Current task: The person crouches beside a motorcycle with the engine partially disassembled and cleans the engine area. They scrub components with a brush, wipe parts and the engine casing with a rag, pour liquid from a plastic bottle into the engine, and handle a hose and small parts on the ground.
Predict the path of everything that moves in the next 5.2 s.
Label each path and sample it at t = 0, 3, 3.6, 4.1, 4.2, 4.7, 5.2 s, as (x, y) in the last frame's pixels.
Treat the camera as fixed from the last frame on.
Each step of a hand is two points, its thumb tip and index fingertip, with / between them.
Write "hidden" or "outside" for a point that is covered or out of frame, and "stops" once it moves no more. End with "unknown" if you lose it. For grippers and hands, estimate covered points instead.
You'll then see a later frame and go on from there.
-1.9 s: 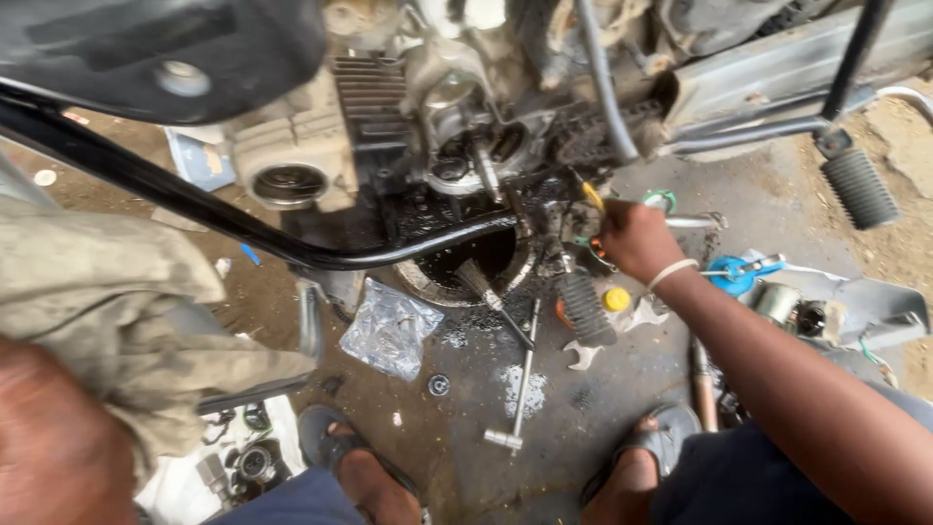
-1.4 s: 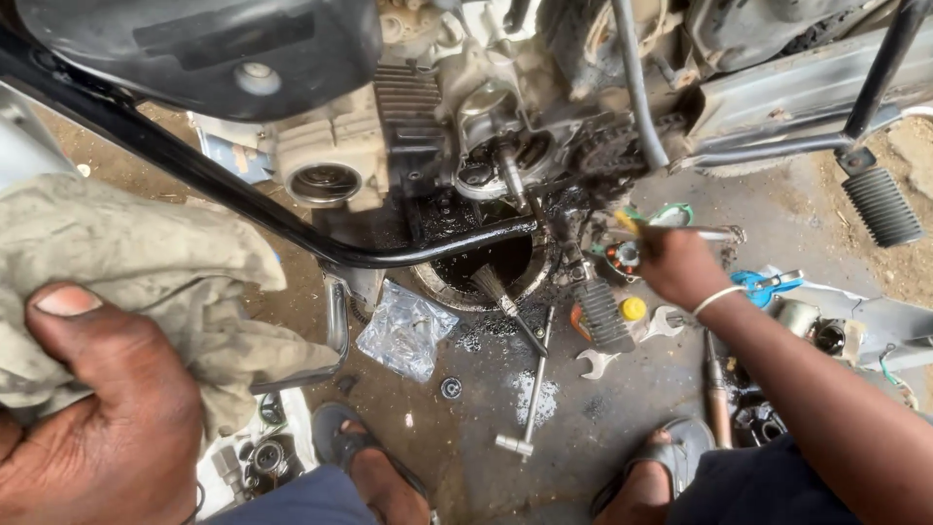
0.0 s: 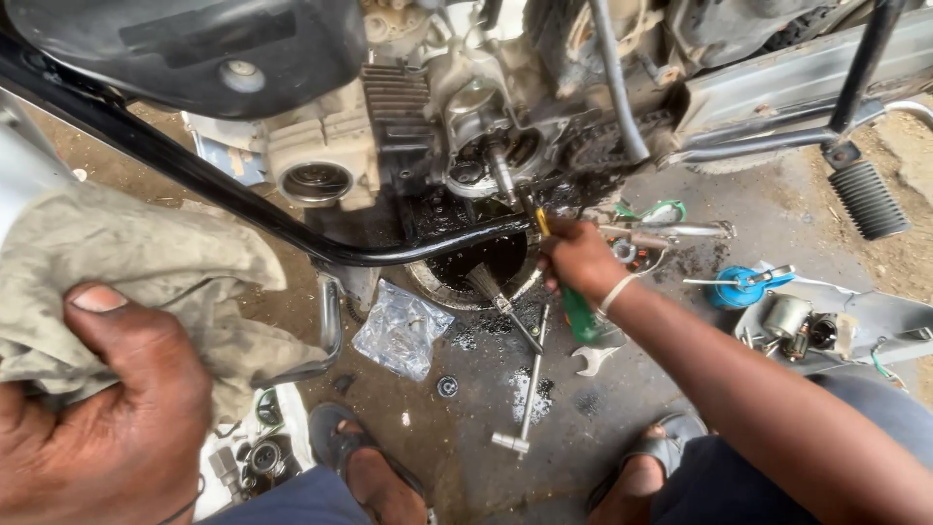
beige cloth rag: (146, 292) hidden hidden (144, 304) (136, 306) (149, 312) (149, 315)
green-handled screwdriver with yellow shaft: (560, 267) (599, 218) (584, 215) (594, 213) (598, 222) (597, 221) (582, 236)
right hand: (558, 243)/(552, 219) (599, 238)/(572, 192) (582, 251)/(562, 196) (584, 224)/(593, 219) (586, 250)/(570, 201) (592, 242)/(594, 222) (582, 255)/(559, 212)

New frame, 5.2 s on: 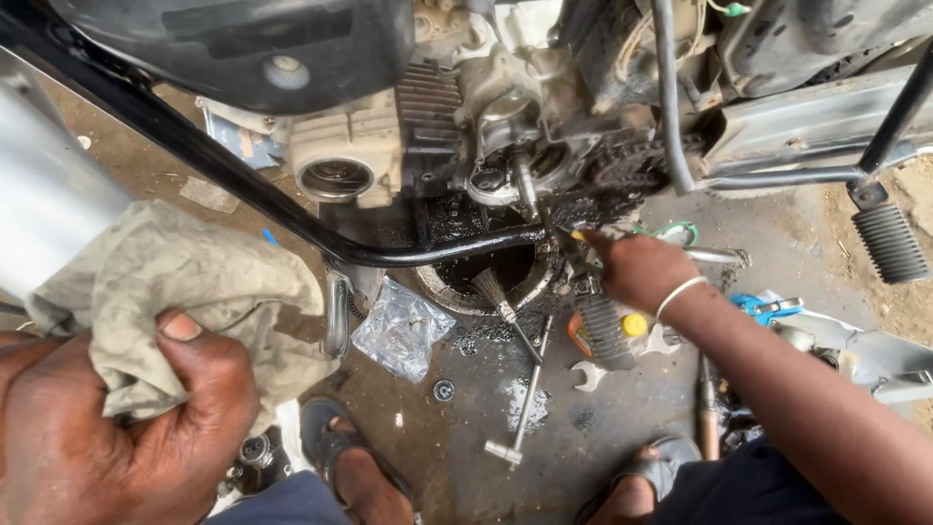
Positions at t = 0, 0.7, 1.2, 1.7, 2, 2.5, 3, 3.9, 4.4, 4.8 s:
beige cloth rag: (187, 303) (202, 289) (204, 282) (203, 282) (194, 283) (201, 280) (202, 290) (219, 276) (206, 284) (195, 287)
green-handled screwdriver with yellow shaft: (609, 255) (618, 262) (696, 237) (656, 250) (654, 248) (621, 248) (634, 238) (658, 243) (666, 238) (667, 237)
left hand: (181, 340)/(130, 359) (174, 339)/(142, 355) (173, 330)/(135, 356) (177, 316)/(137, 354) (173, 313)/(134, 334) (183, 312)/(141, 337) (188, 317)/(144, 349) (177, 316)/(127, 341) (180, 323)/(133, 357) (172, 320)/(133, 345)
right hand: (608, 275)/(587, 228) (617, 278)/(603, 248) (672, 257)/(665, 214) (653, 266)/(632, 220) (645, 258)/(629, 219) (614, 265)/(592, 224) (625, 267)/(601, 217) (631, 268)/(624, 202) (648, 247)/(631, 203) (633, 248)/(630, 197)

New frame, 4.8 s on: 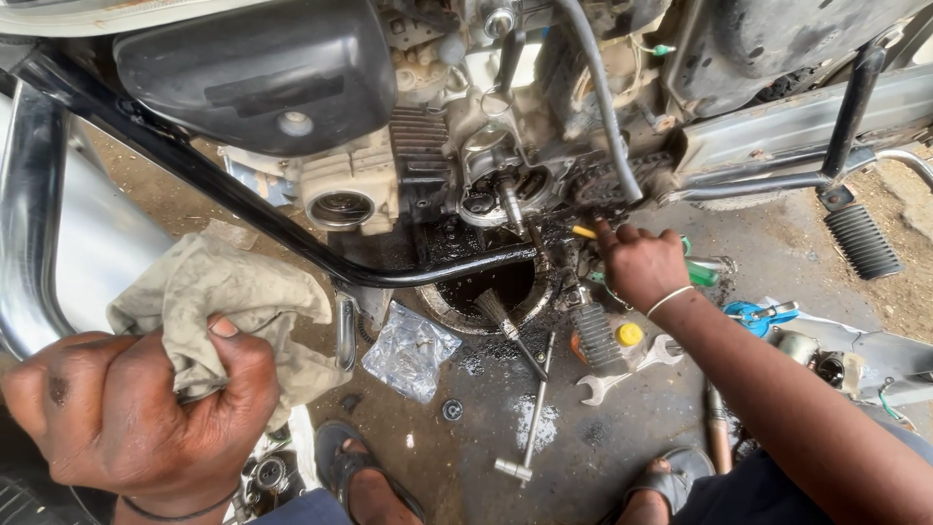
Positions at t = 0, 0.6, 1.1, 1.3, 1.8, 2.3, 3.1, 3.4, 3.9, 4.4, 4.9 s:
green-handled screwdriver with yellow shaft: (636, 249) (650, 243) (653, 246) (632, 253) (636, 251) (635, 247) (640, 253) (632, 256) (613, 261) (587, 275) (588, 274)
left hand: (207, 340)/(177, 361) (211, 340)/(181, 368) (209, 341)/(178, 365) (212, 333)/(176, 361) (203, 345)/(166, 363) (214, 344)/(172, 371) (209, 341)/(172, 363) (218, 340)/(183, 371) (220, 324)/(189, 348) stops
right hand: (606, 262)/(599, 216) (624, 241)/(618, 229) (628, 245)/(621, 221) (619, 253)/(610, 235) (618, 248)/(605, 226) (616, 256)/(602, 230) (620, 257)/(610, 232) (611, 261)/(598, 226) (597, 267)/(586, 231) (586, 290)/(592, 287) (585, 282)/(585, 262)

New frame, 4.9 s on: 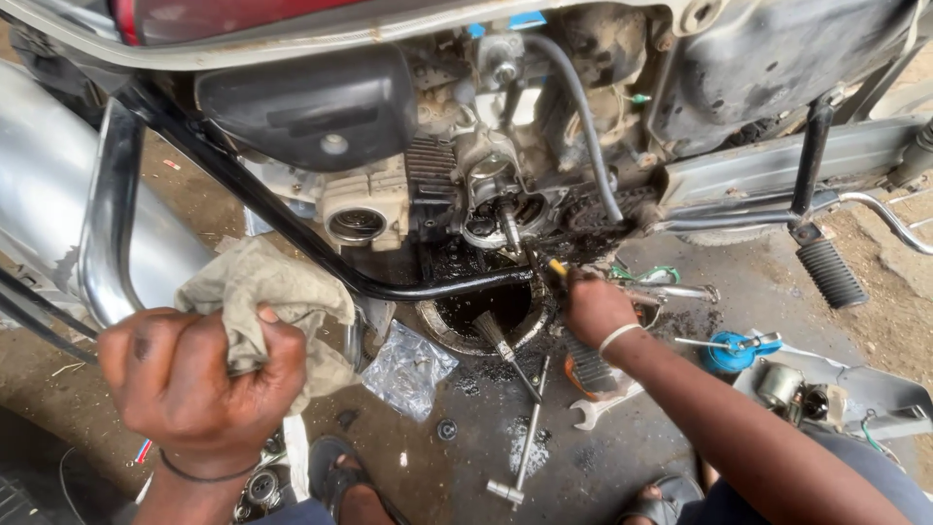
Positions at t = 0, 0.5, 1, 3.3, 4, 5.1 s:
beige cloth rag: (270, 309) (268, 317) (356, 348) hidden hidden hidden
green-handled screwdriver with yellow shaft: (586, 292) (601, 298) (583, 492) outside stops
plastic bottle with yellow cap: (599, 367) (599, 367) (599, 367) (648, 411) (591, 383) (597, 391)
left hand: (264, 316)/(233, 334) (263, 320)/(231, 338) (330, 362)/(295, 350) outside/(503, 514) (569, 338)/(572, 352) (571, 349)/(575, 352)
right hand: (584, 300)/(583, 281) (592, 308)/(598, 303) (576, 486)/(565, 480) (653, 345)/(629, 333) (594, 333)/(579, 329) (598, 344)/(591, 330)

